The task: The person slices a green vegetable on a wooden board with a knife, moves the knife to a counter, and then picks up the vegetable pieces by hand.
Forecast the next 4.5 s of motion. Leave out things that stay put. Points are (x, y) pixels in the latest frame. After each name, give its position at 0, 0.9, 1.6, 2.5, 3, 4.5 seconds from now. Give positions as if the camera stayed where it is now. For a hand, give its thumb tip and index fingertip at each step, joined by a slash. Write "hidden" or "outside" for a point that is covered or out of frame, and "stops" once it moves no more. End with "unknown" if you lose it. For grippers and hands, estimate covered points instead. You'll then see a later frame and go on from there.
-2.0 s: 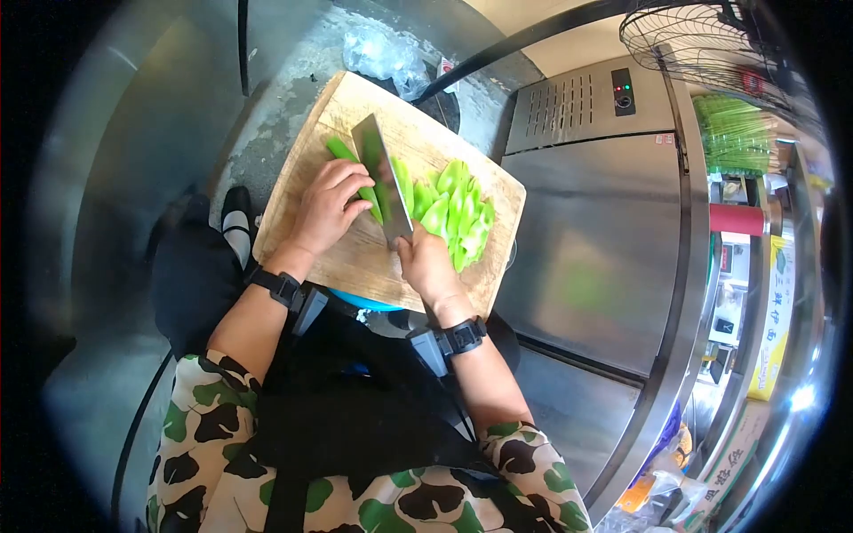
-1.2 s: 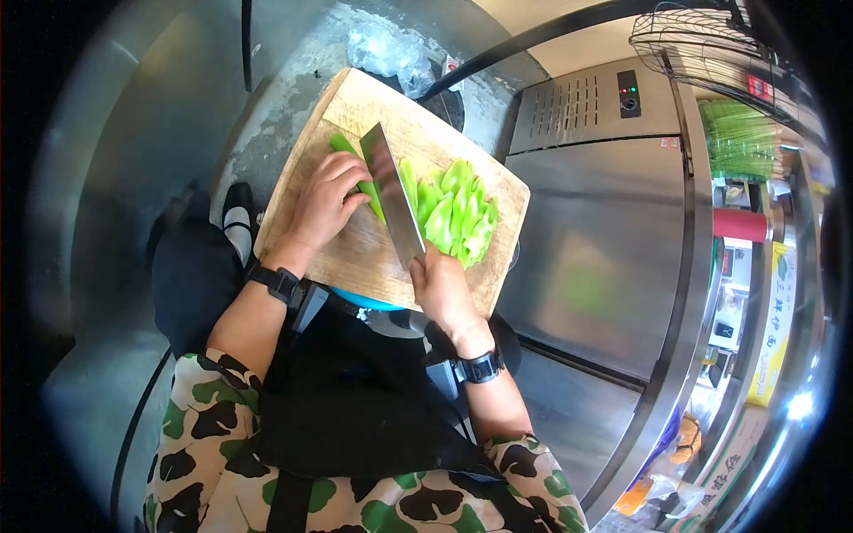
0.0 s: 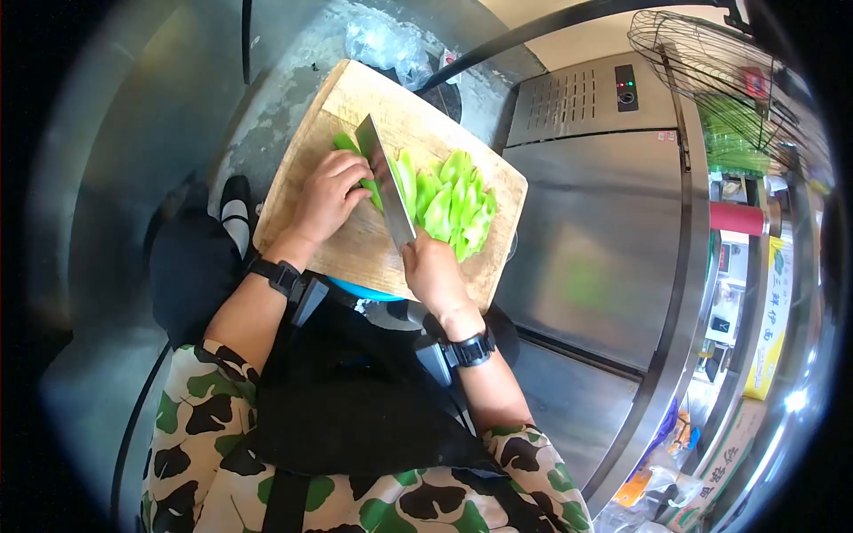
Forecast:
left hand: (366, 193)/(367, 177) (360, 184)/(361, 170) (360, 180)/(364, 166) (356, 179)/(359, 165) (355, 173)/(355, 159) (351, 165)/(346, 150)
right hand: (402, 251)/(410, 242) (411, 254)/(418, 246) (401, 230)/(408, 220) (394, 234)/(403, 228) (403, 236)/(409, 224) (405, 238)/(410, 227)

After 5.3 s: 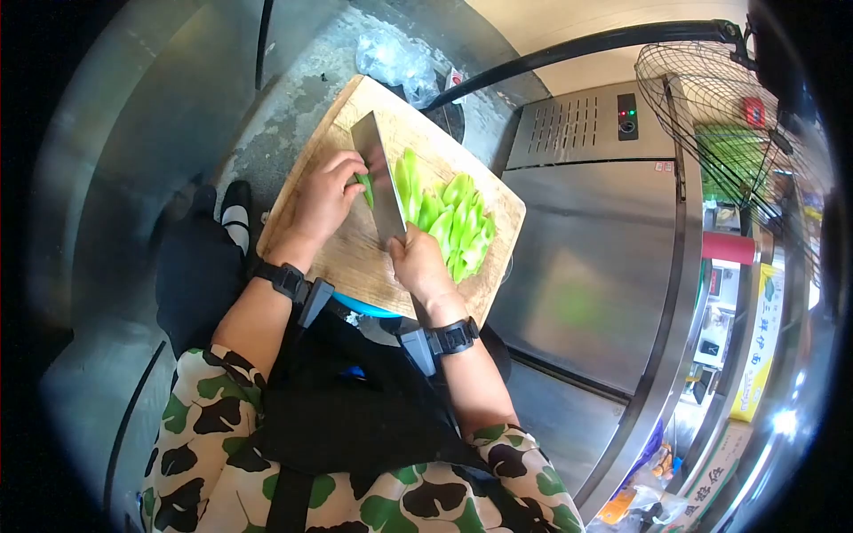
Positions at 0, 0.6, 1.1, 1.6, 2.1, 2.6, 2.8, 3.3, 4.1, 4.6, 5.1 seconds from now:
steel cleaver: (380, 180) (398, 192) (393, 206) (400, 198) (396, 210) (397, 219) (393, 219) (390, 214) (399, 226) (407, 232) (394, 241)
green vegetable stalk: (365, 187) (368, 188) (369, 190) (371, 194) (372, 208) (363, 211) (365, 208) (371, 213) (372, 225) (371, 225) (361, 220)
left hand: (360, 184)/(361, 171) (360, 184)/(361, 172) (361, 180)/(360, 171) (360, 178)/(362, 170) (363, 205)/(372, 191) (352, 209)/(361, 198) (359, 202)/(366, 191) (362, 196)/(365, 189) (364, 222)/(370, 205) (362, 230)/(373, 212) (350, 218)/(357, 209)
right hand: (390, 240)/(397, 238) (405, 259)/(410, 247) (409, 267)/(412, 253) (409, 262)/(414, 254) (405, 269)/(408, 255) (409, 277)/(413, 273) (401, 278)/(407, 272) (395, 272)/(399, 265) (400, 285)/(404, 275) (408, 296)/(409, 294) (411, 301)/(416, 293)

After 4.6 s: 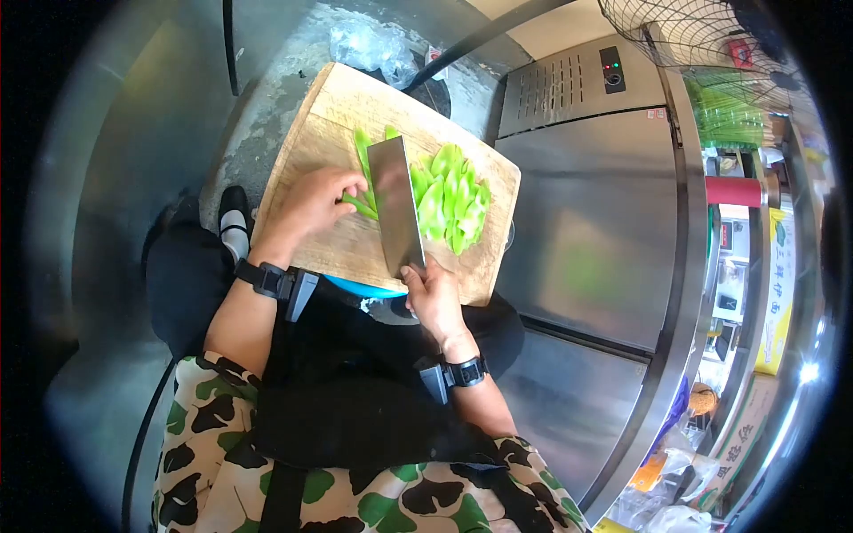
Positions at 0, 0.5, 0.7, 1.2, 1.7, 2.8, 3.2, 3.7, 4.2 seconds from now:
steel cleaver: (396, 207) (384, 218) (397, 208) (373, 211) (375, 212) (383, 219) (383, 222) (370, 211) (426, 192)
left hand: (351, 211)/(358, 191) (337, 201)/(342, 191) (329, 202)/(338, 194) (332, 199)/(343, 193) (346, 197)/(346, 186) (349, 195)/(346, 185) (348, 196)/(346, 185) (348, 196)/(346, 185) (345, 208)/(346, 200)
right hand: (404, 271)/(407, 269) (409, 276)/(414, 268) (417, 270)/(421, 258) (390, 273)/(393, 266) (386, 269)/(387, 266) (396, 284)/(402, 284) (396, 286)/(402, 284) (385, 273)/(392, 275) (420, 240)/(417, 234)

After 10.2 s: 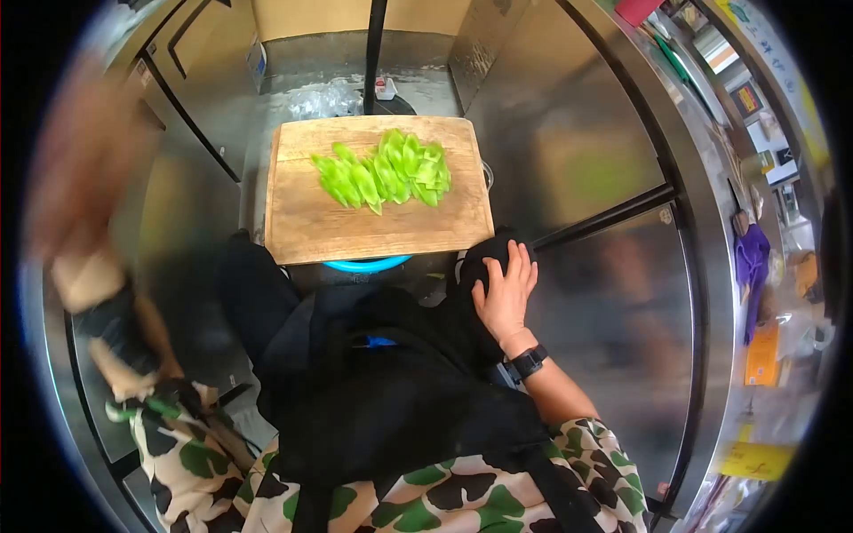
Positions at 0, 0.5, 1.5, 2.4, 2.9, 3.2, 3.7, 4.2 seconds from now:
left hand: (86, 198)/(113, 134) (407, 229)/(408, 217) (377, 502)/(378, 509) (334, 461)/(333, 480) (69, 341)/(86, 295) unknown
right hand: (478, 282)/(489, 256) (441, 218)/(427, 217) (492, 232)/(495, 238) (485, 228)/(488, 231) (484, 231)/(488, 235) (487, 236)/(491, 242) (477, 236)/(481, 238) (464, 241)/(470, 243)

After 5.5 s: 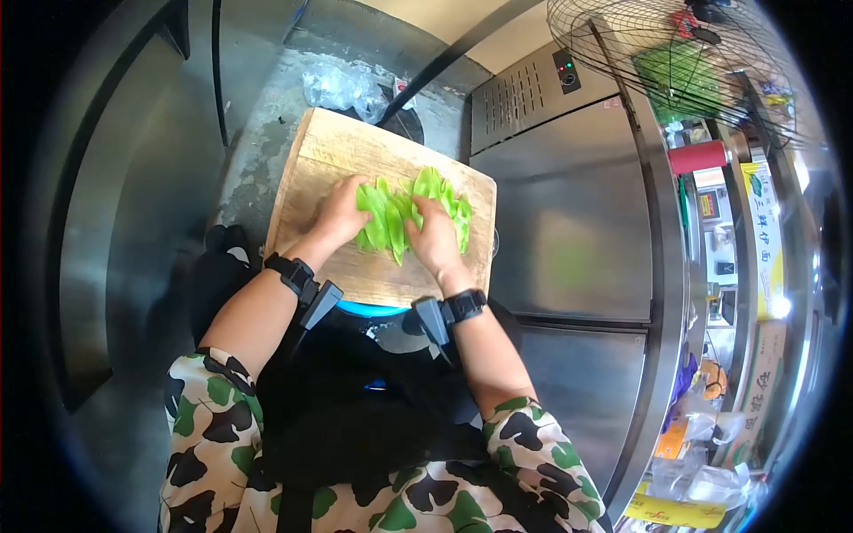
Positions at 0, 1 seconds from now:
right hand: (410, 222)/(413, 201) (419, 236)/(424, 223)

